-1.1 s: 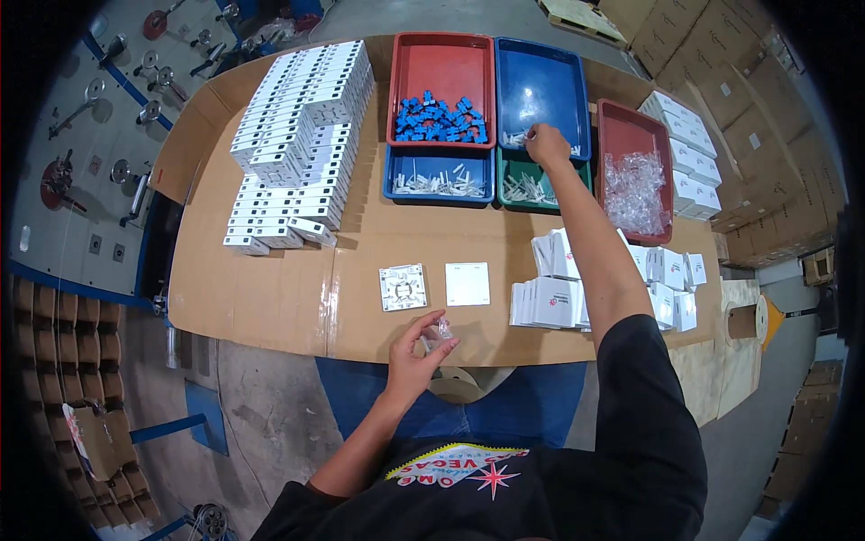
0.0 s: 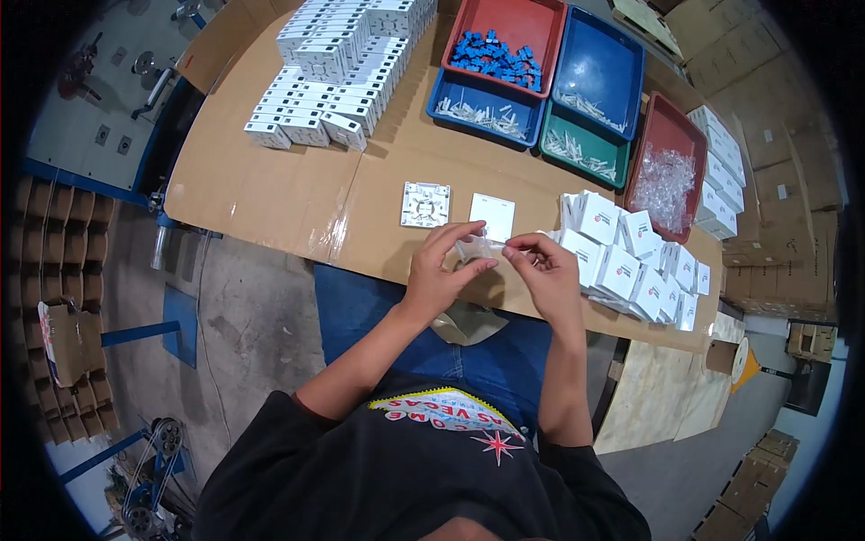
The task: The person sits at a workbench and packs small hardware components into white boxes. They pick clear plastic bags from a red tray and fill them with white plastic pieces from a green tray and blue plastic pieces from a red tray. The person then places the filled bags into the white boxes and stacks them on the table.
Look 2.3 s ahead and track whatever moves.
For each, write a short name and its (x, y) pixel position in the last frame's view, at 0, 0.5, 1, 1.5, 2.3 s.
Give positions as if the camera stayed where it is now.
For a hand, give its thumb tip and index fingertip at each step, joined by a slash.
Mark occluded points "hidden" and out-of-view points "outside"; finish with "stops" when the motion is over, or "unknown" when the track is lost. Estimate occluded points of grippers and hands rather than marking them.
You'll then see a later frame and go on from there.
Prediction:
small clear plastic bag: (472, 250) (467, 261) (450, 244) (431, 263) (461, 248)
left hand: (490, 264)/(481, 224) (481, 275)/(483, 236) (463, 255)/(458, 222) (448, 271)/(439, 241) (477, 264)/(470, 231)
right hand: (510, 250)/(511, 245) (484, 271)/(484, 263) (489, 216)/(490, 211) (493, 120)/(498, 120) (490, 251)/(489, 246)

